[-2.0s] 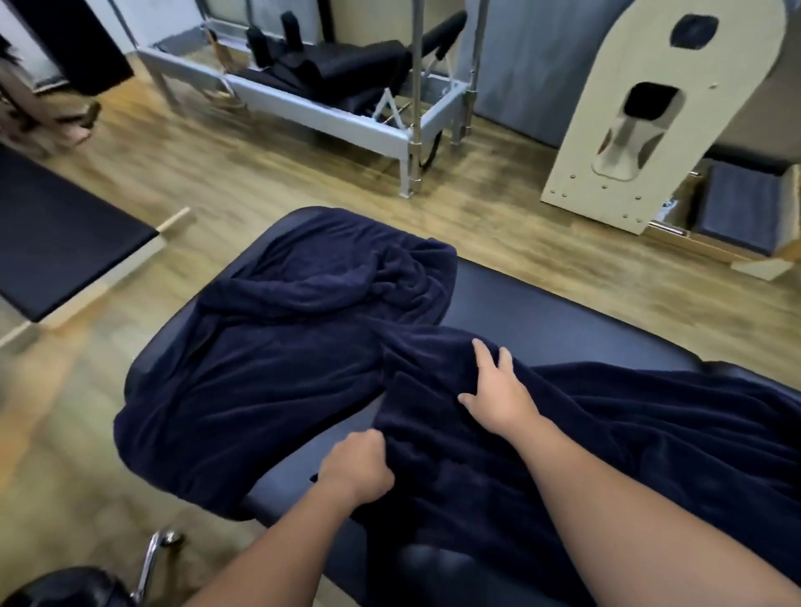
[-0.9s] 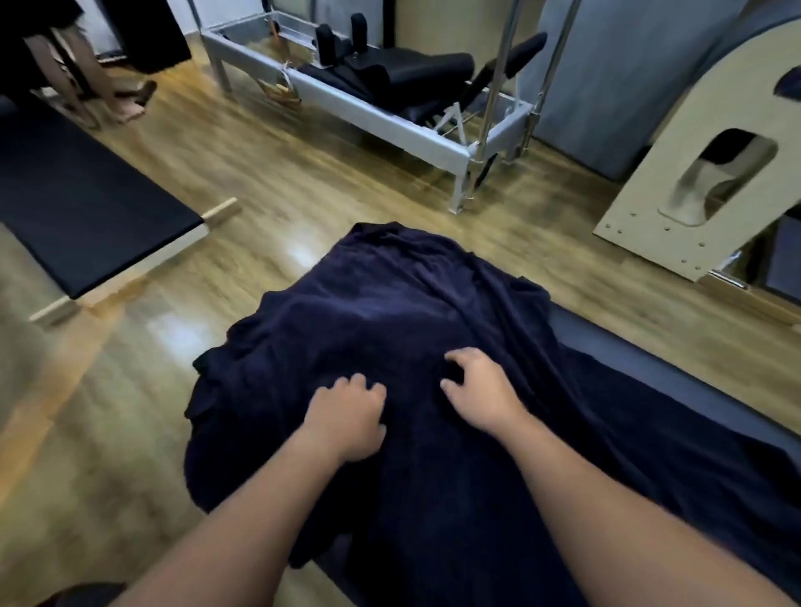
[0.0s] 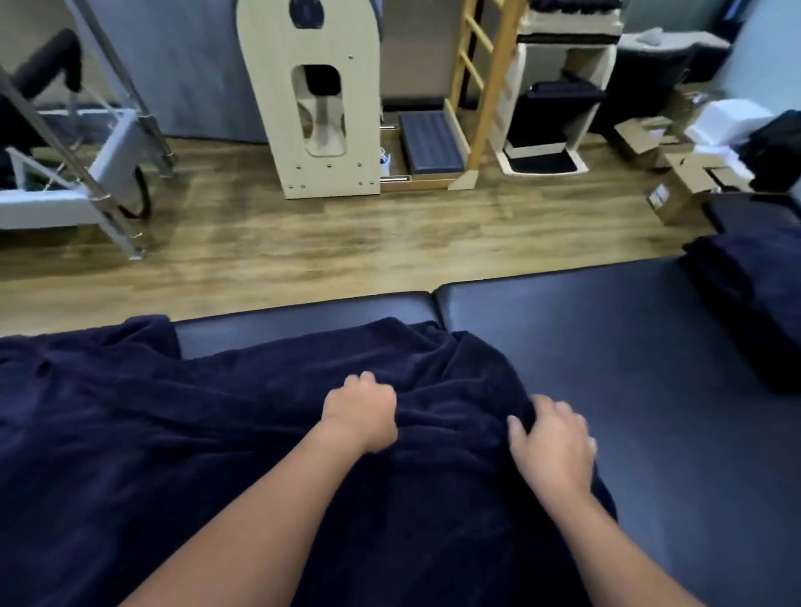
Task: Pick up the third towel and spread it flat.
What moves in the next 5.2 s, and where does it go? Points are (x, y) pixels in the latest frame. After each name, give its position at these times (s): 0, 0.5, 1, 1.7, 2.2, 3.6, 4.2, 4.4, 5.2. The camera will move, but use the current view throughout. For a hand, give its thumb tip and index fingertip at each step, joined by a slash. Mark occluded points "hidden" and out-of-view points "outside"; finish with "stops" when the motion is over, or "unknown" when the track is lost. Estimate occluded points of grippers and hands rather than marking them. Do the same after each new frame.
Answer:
navy towel with white logo: (250, 444) (290, 411) (398, 396) (442, 384) (514, 380) (323, 494) (300, 534) (301, 532) (286, 565)
left hand: (381, 411)/(378, 412) (459, 419)/(451, 401) (509, 371)/(499, 366) (549, 362)/(544, 353) (610, 442)/(593, 390) outside outside outside outside
right hand: (510, 423)/(532, 411) (495, 503)/(513, 503) (605, 430)/(630, 457) (616, 429)/(629, 450) (725, 458)/(771, 439) (537, 585)/(535, 581) outside/(514, 602) outside/(529, 595) outside

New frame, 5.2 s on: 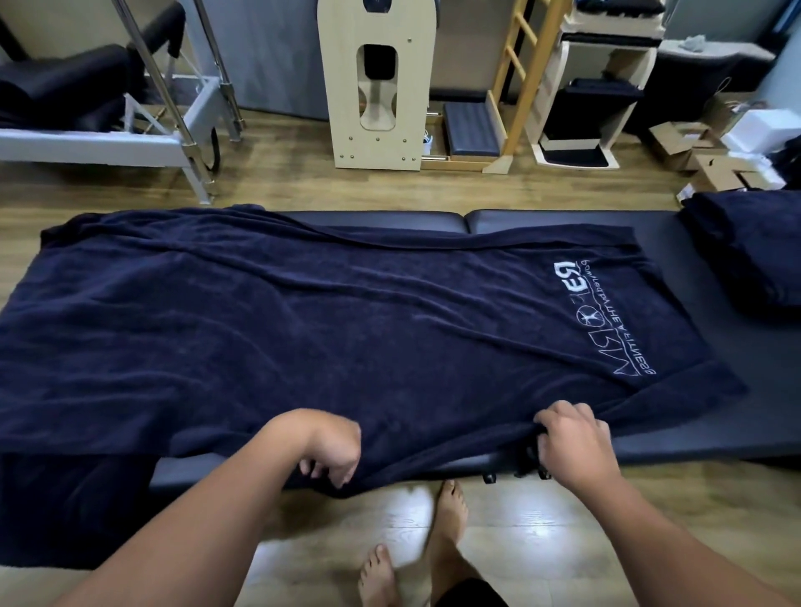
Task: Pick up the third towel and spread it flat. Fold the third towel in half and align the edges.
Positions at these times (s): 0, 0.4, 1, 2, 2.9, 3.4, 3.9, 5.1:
navy towel with white logo: (350, 338) (354, 345) (451, 324) (457, 286) (485, 280) (512, 281) (541, 281) (468, 312)
left hand: (331, 480)/(338, 483) (404, 408)/(405, 410) (584, 387)/(594, 350) (511, 261)/(500, 231) (513, 225)/(502, 212) (511, 219)/(523, 218) (623, 255)/(615, 223) (500, 373)/(470, 323)
right hand: (546, 436)/(537, 423) (558, 450)/(568, 456) (705, 426)/(693, 410) (616, 280)/(614, 276) (617, 247)/(631, 238) (653, 248)/(648, 242) (638, 277)/(651, 262) (584, 376)/(586, 332)

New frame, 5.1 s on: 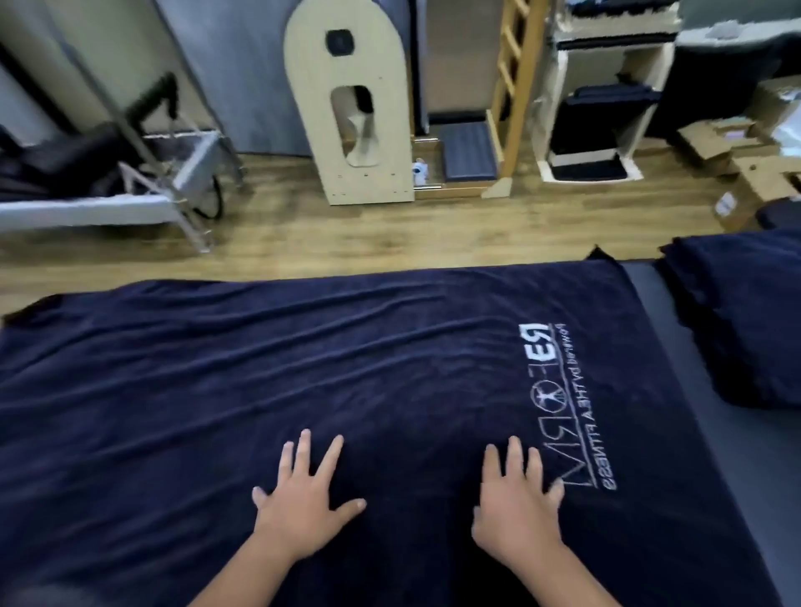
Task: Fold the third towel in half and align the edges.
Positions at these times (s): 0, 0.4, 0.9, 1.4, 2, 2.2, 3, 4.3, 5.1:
navy towel with white logo: (338, 419) (263, 436) (198, 459) (156, 462) (109, 450) (105, 435) (48, 456) outside (97, 415)
left hand: (368, 501)/(341, 432) (204, 589)/(189, 544) outside/(45, 591) outside outside outside outside outside outside/(13, 347)
right hand: (478, 504)/(491, 439) (291, 583)/(294, 518) outside outside outside outside outside outside (46, 518)/(52, 505)

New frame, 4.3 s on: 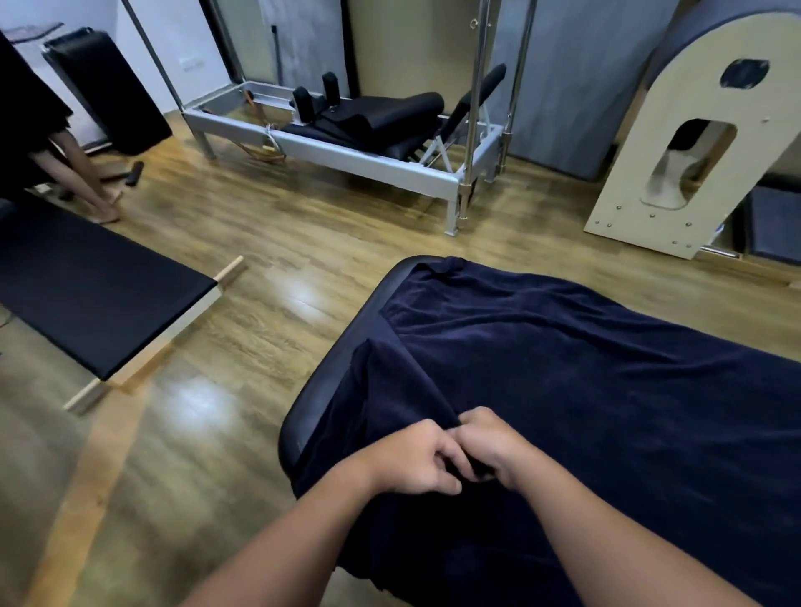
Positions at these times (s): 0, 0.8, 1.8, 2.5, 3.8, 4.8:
navy towel with white logo: (601, 426) (642, 439) outside outside outside outside
left hand: (455, 488)/(469, 482) (434, 304)/(453, 300) (724, 359)/(707, 305) outside outside outside
right hand: (441, 442)/(450, 436) (561, 515)/(562, 503) outside outside outside outside

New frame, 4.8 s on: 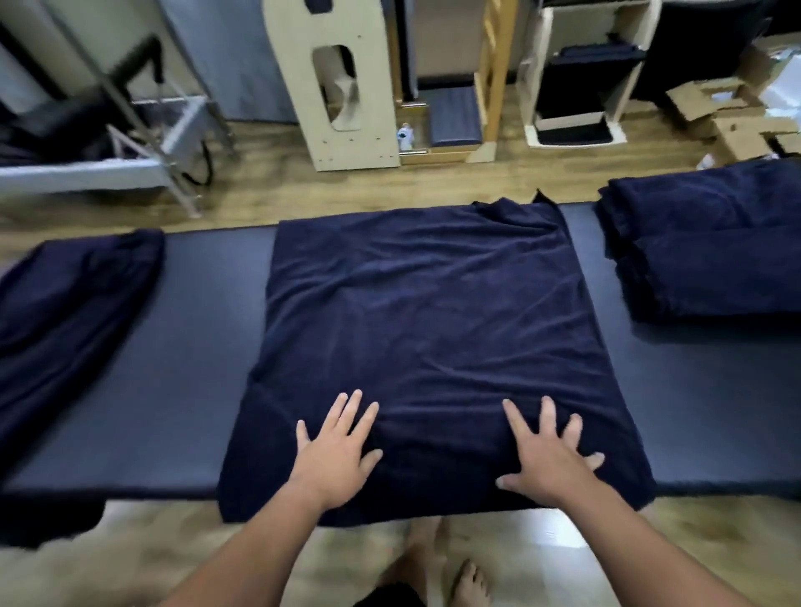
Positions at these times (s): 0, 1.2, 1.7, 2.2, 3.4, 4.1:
navy towel with white logo: (432, 357) (393, 374) (402, 350) (420, 305) (422, 289) (413, 281)
left hand: (380, 447)/(374, 401) (209, 499)/(199, 502) (284, 411)/(303, 365) (417, 295)/(404, 256) (424, 288)/(416, 228) (274, 239)/(276, 244)
right hand: (495, 476)/(508, 396) (407, 533)/(396, 449) (411, 422)/(422, 396) (479, 290)/(493, 284) (476, 218)/(492, 205) (404, 257)/(414, 216)

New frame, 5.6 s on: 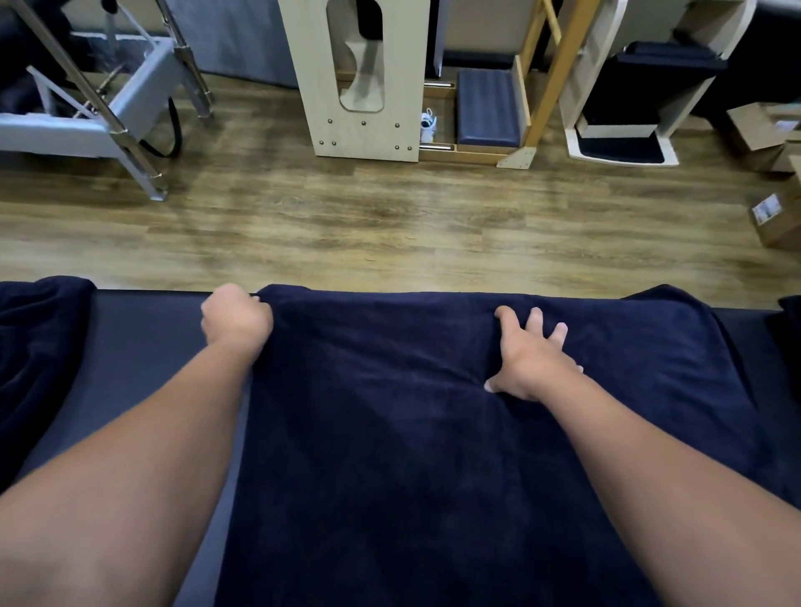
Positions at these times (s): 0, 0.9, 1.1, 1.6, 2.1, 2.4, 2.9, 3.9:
navy towel with white logo: (501, 444) (504, 488) (510, 498) (525, 522) (540, 558) outside outside outside
left hand: (251, 306)/(251, 313) (211, 431)/(198, 461) (195, 473)/(211, 486) (166, 552)/(162, 577) outside outside outside outside
right hand: (489, 389)/(498, 317) (439, 460)/(446, 398) (439, 466)/(445, 401) (407, 551)/(412, 467) outside/(388, 556) outside outside outside

